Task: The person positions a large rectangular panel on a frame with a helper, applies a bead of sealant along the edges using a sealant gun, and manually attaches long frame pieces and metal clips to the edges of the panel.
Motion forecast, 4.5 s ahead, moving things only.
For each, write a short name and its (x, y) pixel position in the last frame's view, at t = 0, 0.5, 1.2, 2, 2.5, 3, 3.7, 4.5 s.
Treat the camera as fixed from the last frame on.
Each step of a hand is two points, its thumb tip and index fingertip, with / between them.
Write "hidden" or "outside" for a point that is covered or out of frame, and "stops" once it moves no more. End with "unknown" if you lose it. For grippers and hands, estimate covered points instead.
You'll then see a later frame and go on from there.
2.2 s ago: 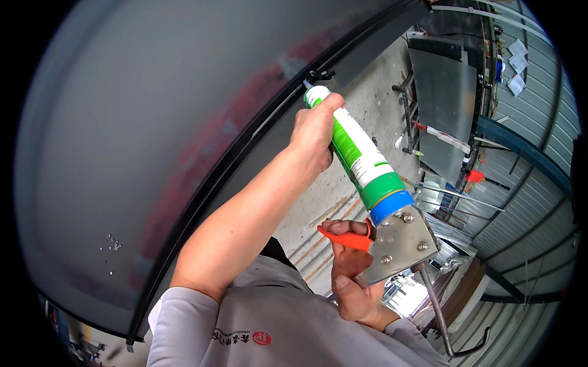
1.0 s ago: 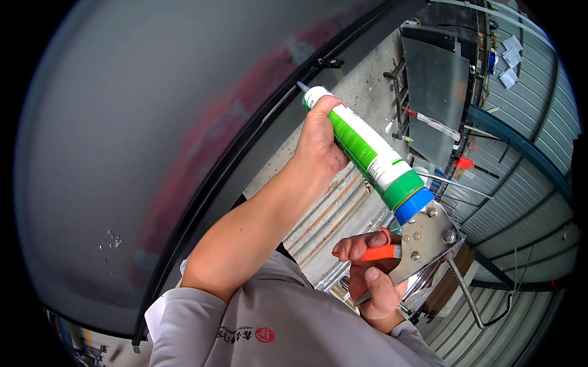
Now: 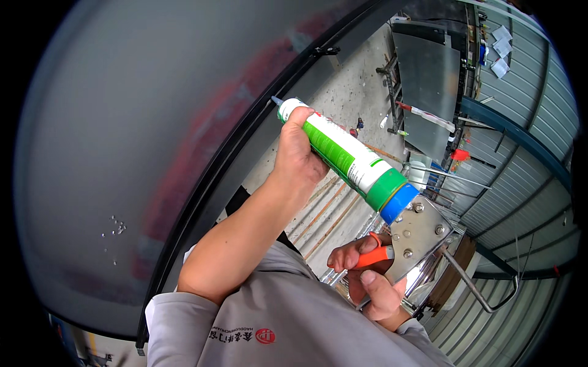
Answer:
caulking gun with green and white cartridge: (379, 182) (374, 186) (411, 173) (430, 118) (471, 60) (456, 22) (447, 17) (409, 15)
left hand: (311, 109)/(323, 115) (306, 115)/(318, 120) (334, 124)/(336, 128) (418, 89)/(414, 85) (460, 40)/(457, 23) (429, 16)/(423, 3) (422, 29)/(421, 16) (373, 39)/(370, 25)
right hand: (365, 279)/(370, 246) (362, 284)/(367, 247) (454, 231)/(431, 200) (444, 151)/(430, 132) (467, 100)/(468, 73) (474, 51)/(459, 32) (460, 36)/(452, 28) (429, 30)/(429, 30)

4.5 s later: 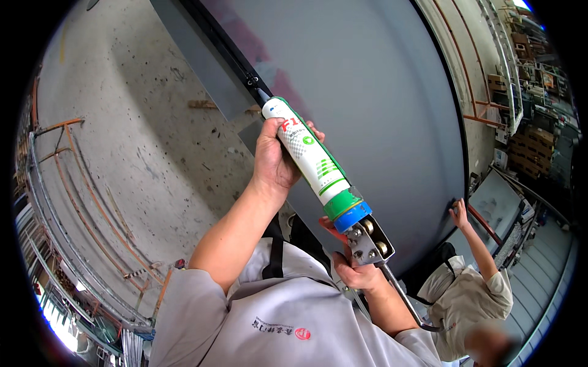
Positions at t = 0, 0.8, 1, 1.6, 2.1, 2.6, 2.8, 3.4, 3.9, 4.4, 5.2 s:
caulking gun with green and white cartridge: (338, 196) (347, 201) (355, 217) (368, 249) (377, 263) (388, 282) (390, 289) (398, 299) (403, 306) (406, 311) (408, 315)
left hand: (280, 119)/(299, 119) (287, 122)/(300, 129) (298, 141)/(309, 145) (319, 185)/(333, 188) (341, 212)/(347, 211) (363, 241)/(366, 240) (367, 250)/(371, 249) (378, 266)/(381, 264) (387, 278)/(389, 278) (390, 281)/(392, 279) (392, 286)/(396, 283)
right hand: (331, 262)/(332, 264) (354, 275)/(337, 246) (358, 282)/(349, 252) (364, 299)/(364, 286) (372, 301)/(374, 293) (379, 313)/(383, 306) (380, 317)/(385, 309) (390, 322)/(393, 319) (393, 326)/(396, 323) (395, 331)/(399, 329) (399, 337)/(402, 336)

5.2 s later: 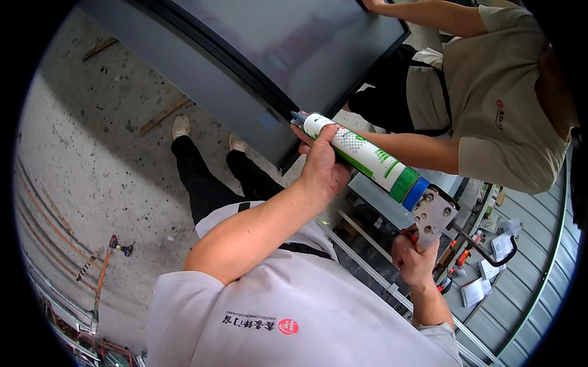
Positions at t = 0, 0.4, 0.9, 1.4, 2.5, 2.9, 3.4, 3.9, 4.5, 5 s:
caulking gun with green and white cartridge: (397, 179) (393, 149) (347, 97) (104, 133) (40, 259) hidden hidden (60, 304) (92, 313) (92, 302)
left hand: (334, 125)/(343, 126) (326, 112)/(341, 115) (323, 90)/(361, 103) (44, 135)/(76, 100) (43, 254)/(42, 246) (53, 298)/(52, 283) unknown
right hand: (400, 236)/(405, 232) (410, 231)/(414, 219) (407, 181)/(371, 157) (371, 299)/(371, 210) (52, 281)/(44, 266) unknown

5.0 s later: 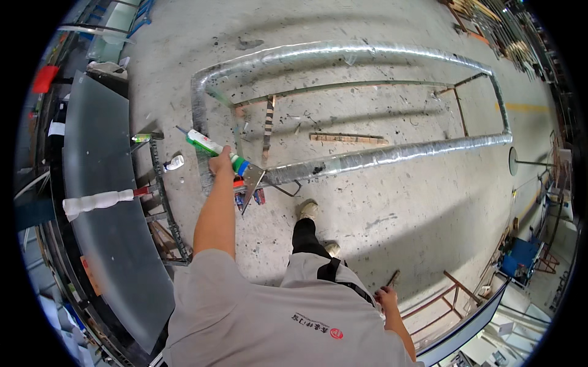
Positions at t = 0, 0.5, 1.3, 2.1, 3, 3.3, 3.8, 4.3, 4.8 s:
caulking gun with green and white cartridge: (233, 161) (238, 177) hidden hidden hidden hidden hidden hidden hidden
long black frame strip: (459, 328) (459, 328) (459, 328) (459, 328) (459, 328) (461, 349) (479, 342) (484, 301) (480, 290)
left hand: (227, 145)/(223, 153) (265, 146)/(265, 144) (453, 251)/(452, 246) (514, 256)/(513, 255) (505, 265)/(503, 268) (506, 266)/(504, 268) (514, 269)/(512, 268) (508, 270)/(507, 267) (499, 281)/(497, 278)
right hand: (379, 291)/(379, 288) (368, 292)/(367, 291) (416, 279)/(412, 277) (481, 275)/(478, 273) (501, 280)/(498, 278) (504, 275)/(501, 273) (512, 276)/(510, 276) (504, 271)/(502, 270) (504, 267)/(500, 265)

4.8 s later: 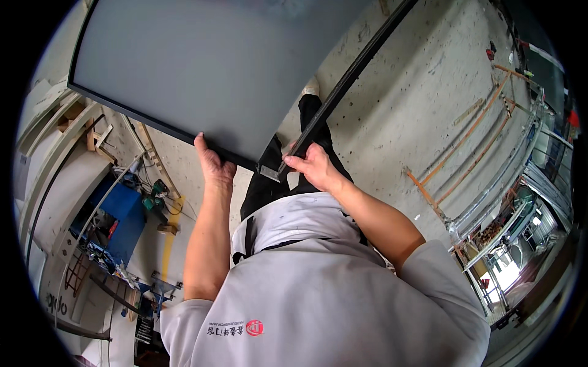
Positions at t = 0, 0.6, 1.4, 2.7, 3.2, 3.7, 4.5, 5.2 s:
long black frame strip: (377, 42) outside (376, 21) outside hidden hidden (396, 24) (349, 68)
left hand: (199, 131)/(216, 125) (196, 146)/(212, 133) (198, 138)/(214, 128) (206, 140)/(217, 131) (233, 152)/(237, 144) (233, 150)/(244, 147) (239, 152)/(247, 148) (237, 161)/(241, 158)
right hand: (288, 158)/(291, 150) (278, 176)/(281, 165) (270, 162)/(274, 150) (277, 165)/(285, 149) stops

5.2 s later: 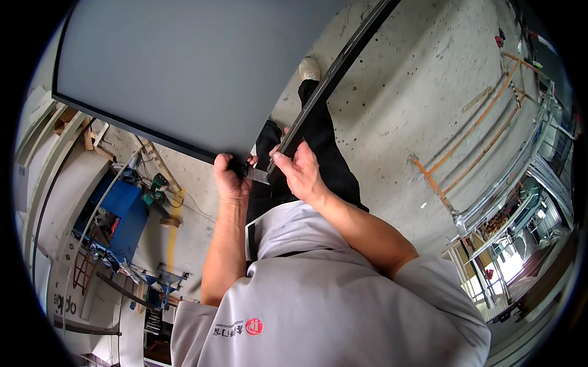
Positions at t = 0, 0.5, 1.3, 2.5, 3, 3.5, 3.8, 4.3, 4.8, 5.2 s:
left hand: (229, 154)/(234, 149) (225, 152)/(233, 148) (222, 149)/(233, 145) (218, 153)/(229, 146) (219, 155)/(231, 159) (227, 153)/(242, 153) (283, 121)/(292, 126) outside outside outside
right hand: (278, 154)/(283, 138) (274, 154)/(282, 134) (272, 156)/(281, 138) (351, 3)/(342, 10) outside outside outside unknown

